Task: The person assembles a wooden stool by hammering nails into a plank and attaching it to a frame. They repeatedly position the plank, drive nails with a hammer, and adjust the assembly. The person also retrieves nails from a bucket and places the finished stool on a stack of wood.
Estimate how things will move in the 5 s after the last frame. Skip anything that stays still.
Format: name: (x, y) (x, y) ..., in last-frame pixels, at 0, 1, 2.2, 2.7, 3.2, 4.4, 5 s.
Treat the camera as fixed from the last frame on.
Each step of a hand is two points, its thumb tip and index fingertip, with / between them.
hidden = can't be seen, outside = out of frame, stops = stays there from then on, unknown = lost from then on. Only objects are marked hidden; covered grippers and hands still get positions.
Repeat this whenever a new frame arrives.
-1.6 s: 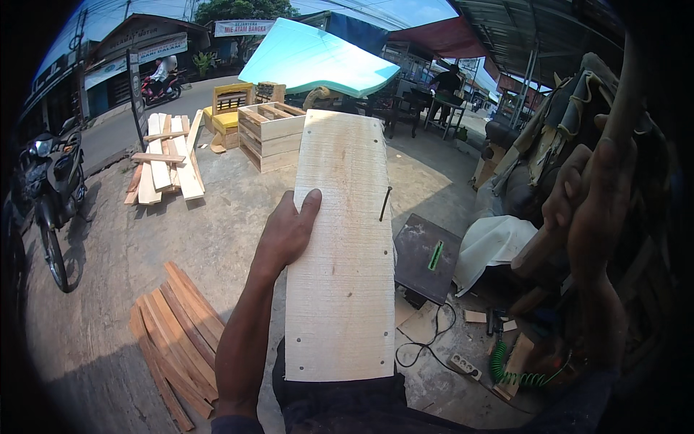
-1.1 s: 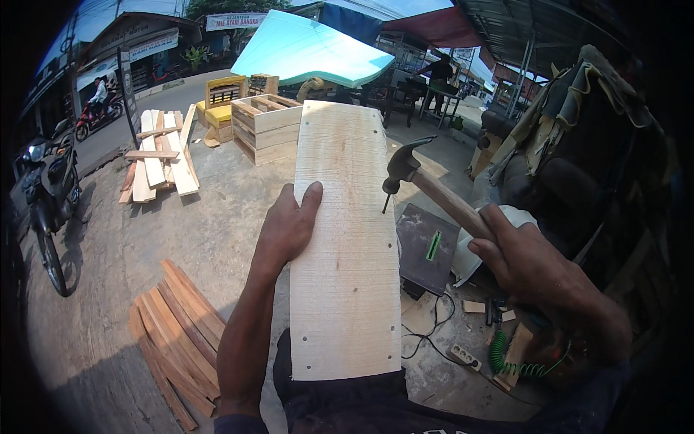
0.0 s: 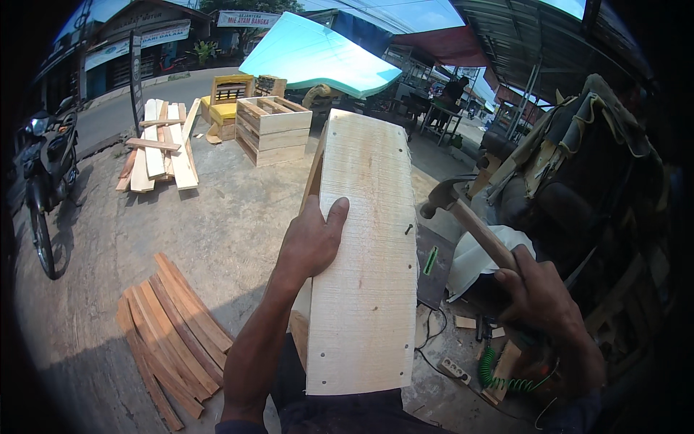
wooden stool frame with pale end planks: (361, 255) (368, 252) (306, 210) (301, 205) (309, 195) (326, 122) (294, 49)
claw hammer with wooden handle: (473, 226) (455, 256) hidden hidden hidden hidden hidden
left hand: (344, 193)/(325, 207) (341, 192)/(325, 206) (297, 133)/(283, 143) (283, 153)/(273, 170) (285, 171)/(283, 188) (174, 213)/(177, 220) (237, 72)/(253, 75)
right hand: (503, 272)/(514, 266) (493, 295)/(498, 286) (402, 403)/(406, 401) (386, 356)/(383, 355) (356, 224)/(357, 235) (347, 103)/(372, 123) (304, 32)/(319, 37)

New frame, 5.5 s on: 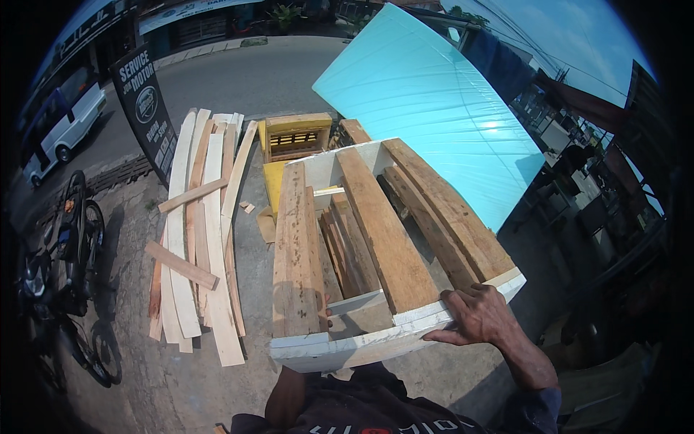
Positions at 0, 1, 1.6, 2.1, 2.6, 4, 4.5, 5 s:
wooden stool frame with pale end planks: (380, 247) (358, 228) (360, 219) (357, 217) (361, 201) (361, 232) (363, 243) (356, 247)
left hand: (283, 310)/(320, 298) (313, 306)/(310, 309) (348, 228)/(346, 223) (361, 218)/(339, 221) (334, 204)/(323, 226) (312, 250)/(293, 252) (362, 241)/(363, 250) (365, 245)/(370, 254)
right hand: (427, 337)/(447, 303) (413, 253)/(413, 251) (348, 314)/(347, 320) (365, 331)/(361, 333) (400, 222)/(402, 228) (394, 253)/(399, 265) (389, 335)/(389, 337) (373, 370)/(369, 372)

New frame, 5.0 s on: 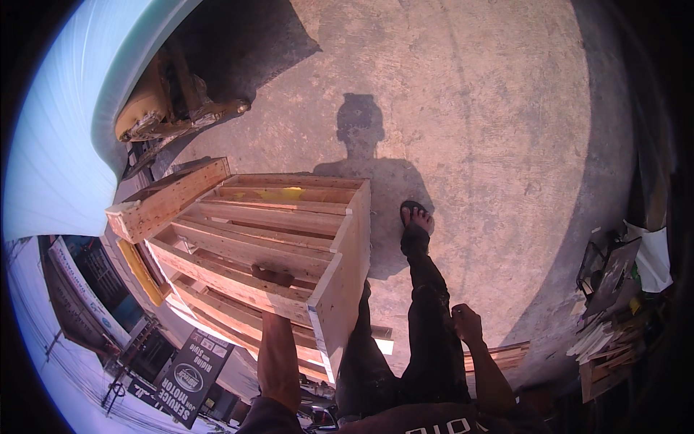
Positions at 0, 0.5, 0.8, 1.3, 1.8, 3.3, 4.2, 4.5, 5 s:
wooden stool frame with pale end planks: (260, 277) (264, 272) (262, 267) (254, 279) outside hidden hidden hidden hidden
left hand: (255, 259)/(271, 243) (252, 256)/(269, 239) (253, 253)/(270, 236) (263, 289)/(281, 281) outside (526, 354)/(521, 352) (567, 350)/(563, 349) (574, 351)/(574, 344) (610, 346)/(607, 343)
right hand: (454, 312)/(453, 313) (460, 305)/(457, 304) (457, 306)/(453, 306) (458, 312)/(453, 311) (452, 355)/(452, 347) (481, 375)/(479, 372) (528, 390)/(526, 389) (588, 424)/(590, 420) unknown

